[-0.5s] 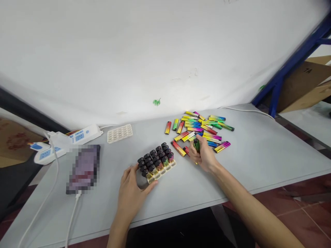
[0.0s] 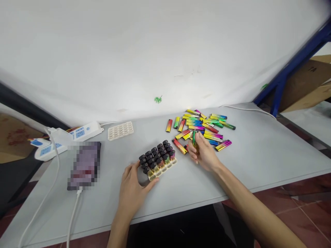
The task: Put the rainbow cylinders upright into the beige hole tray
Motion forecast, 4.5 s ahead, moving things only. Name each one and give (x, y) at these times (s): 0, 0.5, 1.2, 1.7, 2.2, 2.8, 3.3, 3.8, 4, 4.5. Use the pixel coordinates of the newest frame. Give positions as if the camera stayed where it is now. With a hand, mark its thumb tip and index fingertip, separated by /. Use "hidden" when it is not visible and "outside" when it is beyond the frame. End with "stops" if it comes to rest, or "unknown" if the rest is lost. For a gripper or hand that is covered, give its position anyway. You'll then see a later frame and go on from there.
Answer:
green-gold rainbow cylinder: (195, 140) (199, 144) (190, 148) (153, 174) (149, 175) stops
right hand: (195, 133)/(194, 142) (198, 135)/(200, 151) (192, 138)/(184, 151) (157, 175)/(153, 171) (156, 177)/(163, 179) (205, 124)/(205, 125) (217, 131)/(221, 130) (228, 129)/(224, 127) (234, 127)/(229, 122) (216, 122)/(214, 122)

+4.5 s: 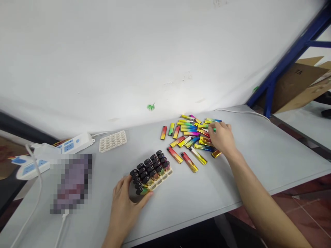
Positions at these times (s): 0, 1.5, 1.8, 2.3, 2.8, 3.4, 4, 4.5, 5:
gold rainbow cylinder: hidden (182, 148) (187, 146) (187, 147) (177, 154) (153, 180) (150, 182) stops
right hand: (211, 128)/(209, 127) (176, 141)/(172, 144) (184, 136)/(188, 156) (183, 138)/(188, 157) (173, 158)/(176, 161) (153, 188)/(151, 183) (169, 186)/(159, 190) (152, 184)/(157, 183) (213, 128)/(210, 126)

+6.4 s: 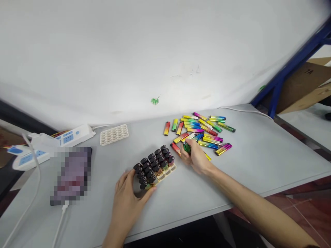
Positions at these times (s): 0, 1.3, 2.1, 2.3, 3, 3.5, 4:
green-gold rainbow cylinder: (187, 147) (167, 172) (163, 174) (161, 175) stops
right hand: (184, 138)/(188, 155) (170, 176)/(169, 167) (170, 174)/(170, 175) (166, 176)/(171, 177) (216, 126)/(214, 128) (222, 126)/(219, 128) (217, 134)/(214, 136)

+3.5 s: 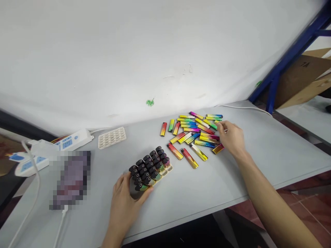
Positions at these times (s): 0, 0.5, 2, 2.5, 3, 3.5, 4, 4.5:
blue-gold rainbow cylinder: (205, 143) (205, 143) (207, 139) (208, 142) (213, 144) (212, 146) (187, 161) (166, 169)
right hand: (218, 124)/(216, 126) (213, 132)/(211, 134) (205, 136)/(206, 138) (204, 135)/(200, 141) (209, 136)/(214, 151) (207, 137)/(213, 153) (185, 165)/(185, 163) (167, 173)/(165, 167)

